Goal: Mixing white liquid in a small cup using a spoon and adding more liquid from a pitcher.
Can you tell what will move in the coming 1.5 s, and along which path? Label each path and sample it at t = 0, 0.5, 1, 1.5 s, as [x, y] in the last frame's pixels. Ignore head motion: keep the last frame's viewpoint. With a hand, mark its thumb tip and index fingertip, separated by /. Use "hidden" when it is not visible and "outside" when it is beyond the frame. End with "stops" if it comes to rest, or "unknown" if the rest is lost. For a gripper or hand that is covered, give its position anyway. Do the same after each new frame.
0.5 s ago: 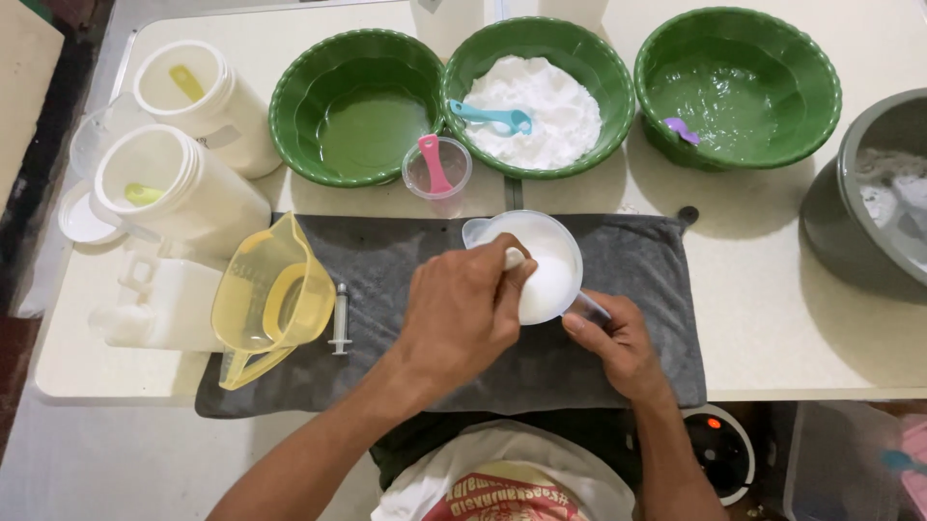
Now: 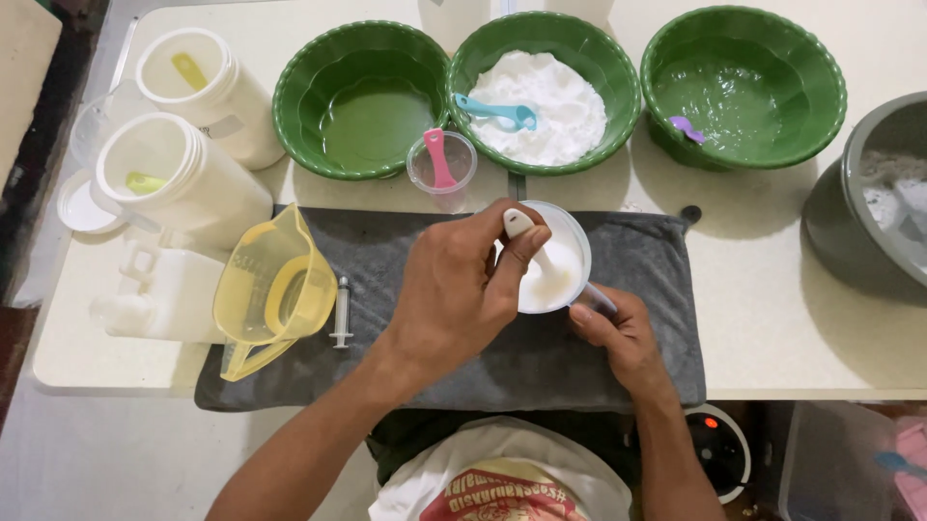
white plastic spoon: [533, 246] [516, 273] stops
left hand: [536, 228]/[536, 241] [405, 226]/[461, 220] [466, 313]/[454, 279] [495, 395]/[467, 321]
right hand: [574, 303]/[585, 333] [590, 296]/[592, 325] [613, 274]/[610, 253] [598, 297]/[609, 236]

